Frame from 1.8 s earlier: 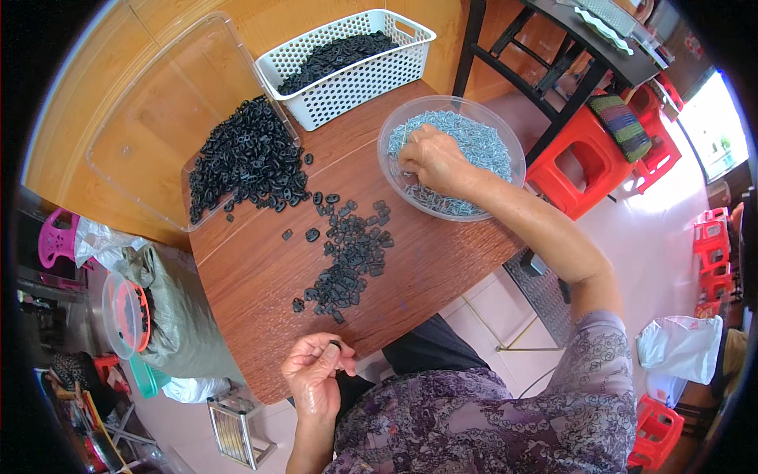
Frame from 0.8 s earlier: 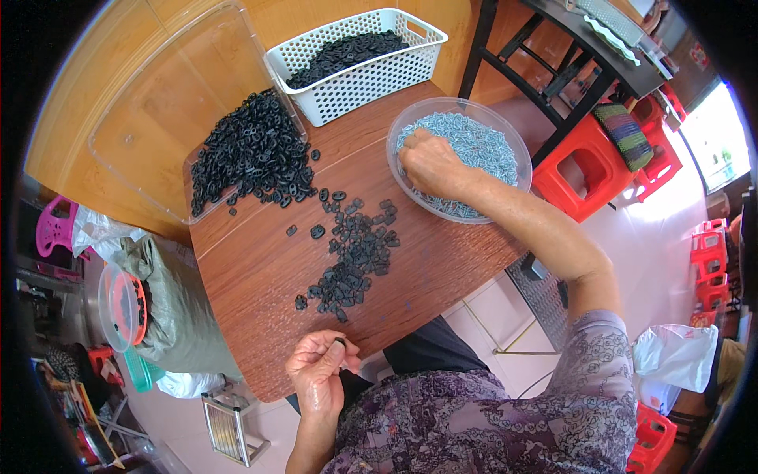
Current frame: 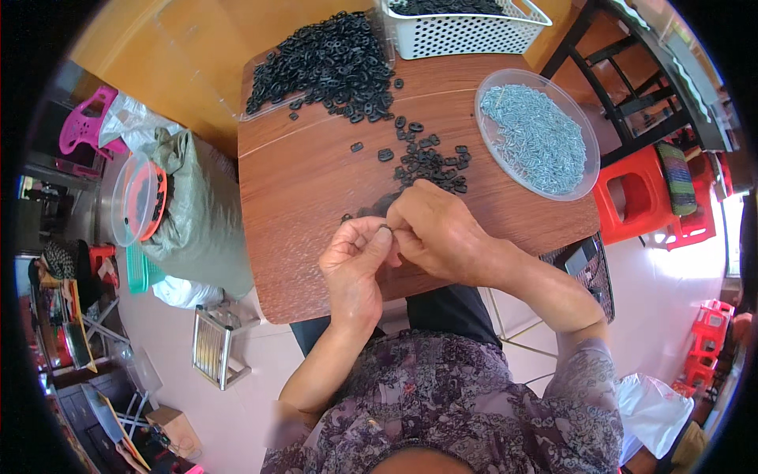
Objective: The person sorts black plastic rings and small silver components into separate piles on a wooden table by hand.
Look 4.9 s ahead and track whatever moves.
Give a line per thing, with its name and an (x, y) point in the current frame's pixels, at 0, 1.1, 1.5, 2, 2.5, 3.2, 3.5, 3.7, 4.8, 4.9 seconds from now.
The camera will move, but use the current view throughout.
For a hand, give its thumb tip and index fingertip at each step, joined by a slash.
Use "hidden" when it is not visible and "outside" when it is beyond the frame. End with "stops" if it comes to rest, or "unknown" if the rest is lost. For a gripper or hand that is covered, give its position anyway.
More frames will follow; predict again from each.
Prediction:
small black plastic insert: (385, 228) (359, 246) (354, 252) (355, 256) (355, 258) (338, 251) (335, 252) (336, 251) (322, 221) (320, 222)
black oval plastic ring: (385, 155) (385, 155) (385, 155) (385, 155) (385, 155) (385, 155) (389, 155) (385, 151) (342, 237) (341, 237)
tiny silver spring: hidden hidden (364, 252) (362, 258) (361, 261) (346, 251) (343, 252) (344, 250) hidden hidden
left hand: (386, 231)/(386, 227) (352, 248)/(353, 243) (348, 254)/(352, 245) (351, 259)/(351, 249) (353, 263)/(353, 253) (337, 254)/(337, 245) (331, 253)/(332, 244) (331, 253)/(331, 243) (324, 228)/(322, 217) (321, 229)/(317, 217)
right hand: (403, 229)/(403, 225) (378, 255)/(376, 253) (377, 251)/(377, 250) (371, 256)/(370, 255) (369, 259)/(371, 260) (384, 207)/(382, 196) (398, 157)/(395, 145) (395, 158)/(397, 151) (349, 244)/(356, 242) (347, 244)/(350, 237)

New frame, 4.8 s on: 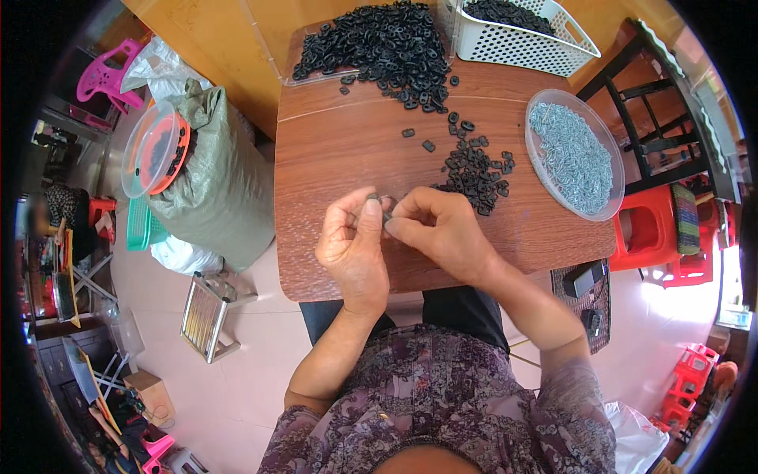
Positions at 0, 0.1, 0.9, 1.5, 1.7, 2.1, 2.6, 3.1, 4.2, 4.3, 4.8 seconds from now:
small black plastic insert: (373, 197) (370, 197) (387, 232) (387, 230) (386, 227) (387, 228) (387, 232) (387, 233) (386, 239) (384, 239) (386, 246)
black oval plastic ring: (387, 217) (386, 217) (396, 216) (391, 219) (388, 220) (388, 223) (387, 227) (387, 227) (387, 232) (386, 231) (386, 237)
left hand: (375, 204)/(373, 192) (371, 204)/(367, 192) (377, 231)/(376, 222) (378, 230)/(373, 222) (378, 228)/(373, 220) (382, 232)/(376, 209) (383, 230)/(384, 209) (377, 230)/(380, 212) (377, 243)/(372, 218) (377, 243)/(372, 217) (378, 250)/(371, 218)
right hand: (395, 225)/(400, 224) (392, 225)/(396, 219) (409, 216)/(399, 203) (404, 221)/(397, 207) (401, 223)/(394, 209) (401, 227)/(397, 213) (401, 231)/(398, 217) (399, 246)/(396, 215) (395, 246)/(396, 217) (394, 247)/(395, 217) (397, 247)/(396, 223)

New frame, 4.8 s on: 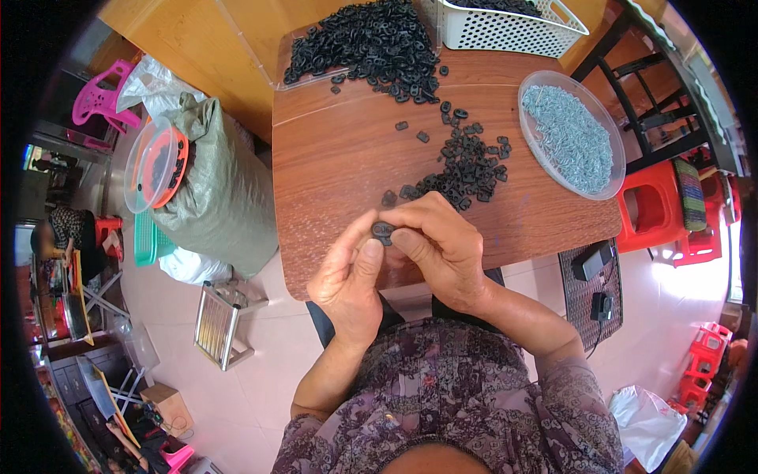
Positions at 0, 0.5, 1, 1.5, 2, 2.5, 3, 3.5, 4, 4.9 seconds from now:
black oval plastic ring: (383, 230) (384, 232) (382, 228) (383, 232) (382, 235) (411, 220) hidden hidden hidden hidden
small black plastic insert: (423, 136) (423, 136) (423, 136) (423, 136) (423, 136) (423, 136) (419, 141) (416, 145) (421, 188) (427, 236)
left hand: (376, 243)/(367, 212) (377, 245)/(372, 217) (373, 239)/(364, 213) (375, 246)/(364, 216) (373, 249)/(362, 222) (391, 226)/(391, 208) (418, 148)/(431, 144) (412, 147)/(416, 140) (415, 188)/(409, 177) (423, 239)/(419, 227)
right hand: (396, 239)/(392, 216) (398, 235)/(392, 220) (392, 251)/(390, 218) (392, 250)/(391, 218) (390, 248)/(390, 220) (423, 227)/(422, 208) (523, 10)/(525, 4) (522, 56)/(519, 49) (430, 196)/(427, 190) (539, 124)/(527, 113)

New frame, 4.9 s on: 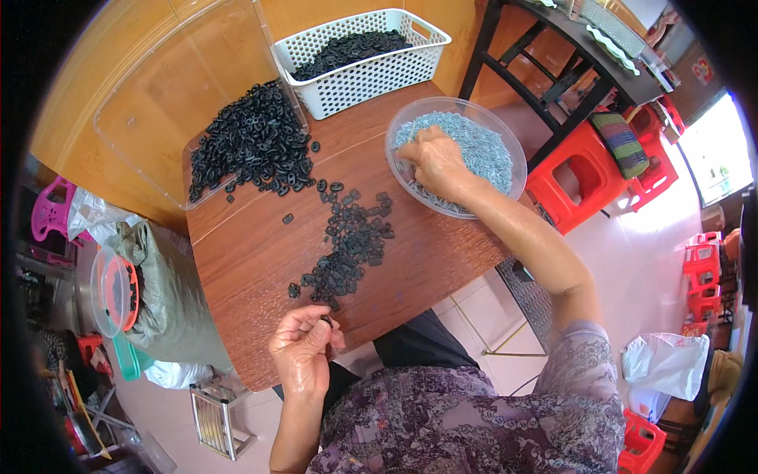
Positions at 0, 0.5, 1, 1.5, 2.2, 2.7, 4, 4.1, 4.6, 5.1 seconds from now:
small black plastic insert: (326, 319) (324, 325) (328, 328) (330, 331) (320, 324) (303, 321) (308, 331) (307, 331) (292, 328) (292, 324)
tiny silver spring: hidden hidden hidden hidden hidden (312, 318) hidden hidden (300, 325) (298, 323)
left hand: (323, 322)/(320, 312) (323, 326)/(321, 316) (326, 330)/(323, 320) (328, 333)/(326, 322) (319, 327)/(317, 315) (305, 323)/(299, 310) (310, 335)/(304, 327) (309, 335)/(302, 327) (295, 330)/(288, 319) (296, 329)/(289, 315)
right hand: (419, 161)/(403, 155) (419, 161)/(411, 158) (409, 164)/(409, 165) (413, 170)/(416, 165) (402, 169)/(407, 169) (322, 318)/(311, 305) (315, 329)/(306, 322) (314, 328)/(307, 321) (308, 327)/(306, 320) (306, 320)/(306, 317)

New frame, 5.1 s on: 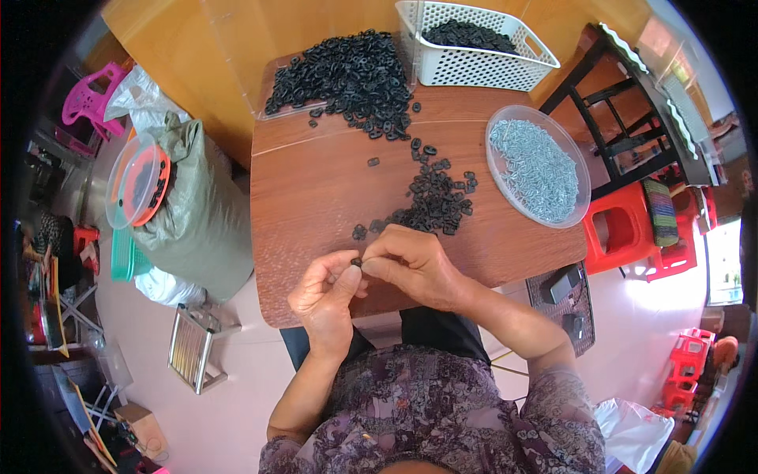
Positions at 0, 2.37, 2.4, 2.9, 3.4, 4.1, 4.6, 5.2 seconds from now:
black oval plastic ring: (416, 143) (353, 243) (353, 243) (348, 249) (347, 250) (347, 251) (348, 253) (350, 260)
tiny silver spring: (362, 262) (347, 256) (346, 257) (346, 260) (345, 259) hidden hidden hidden
left hand: (357, 268)/(353, 252) (338, 265)/(332, 252) (338, 265)/(331, 252) (339, 265)/(331, 251) (337, 265)/(328, 251) (339, 261)/(330, 243) (337, 264)/(334, 240) (342, 278)/(335, 249)
right hand: (374, 262)/(374, 259) (365, 242)/(357, 235) (365, 242)/(356, 235) (359, 248)/(354, 238) (356, 253)/(351, 240) (356, 254)/(351, 247) (359, 274)/(352, 245) (363, 273)/(353, 245)

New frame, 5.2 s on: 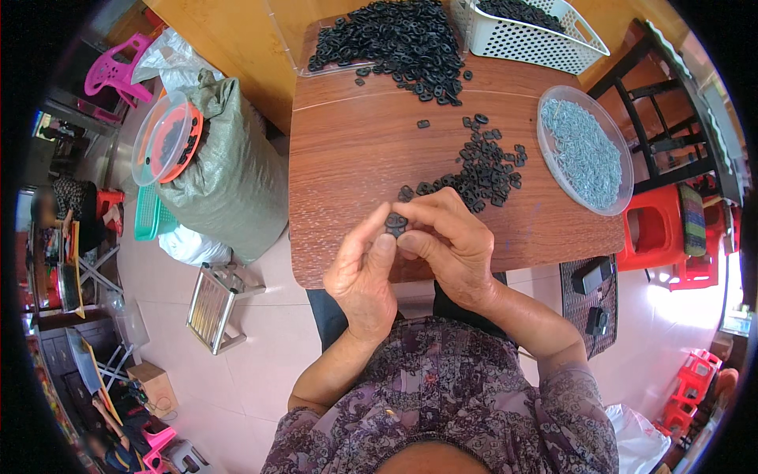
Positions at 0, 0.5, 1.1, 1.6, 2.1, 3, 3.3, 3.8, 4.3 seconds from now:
black oval plastic ring: (396, 222) (397, 224) (394, 225) (394, 228) (396, 228) (405, 221) (405, 221) (425, 213) hidden
left hand: (389, 239)/(382, 208) (392, 240)/(380, 211) (389, 240)/(377, 213) (386, 243)/(375, 216) (389, 241)/(378, 214) (393, 234)/(388, 210) (391, 233)/(385, 212) (410, 221)/(408, 198) (472, 116)/(486, 105)
right hand: (409, 236)/(402, 205) (406, 239)/(402, 208) (403, 246)/(402, 211) (401, 245)/(401, 213) (403, 245)/(406, 215) (408, 234)/(416, 204) (406, 233)/(415, 206) (434, 216)/(437, 201) (553, 16)/(555, 13)

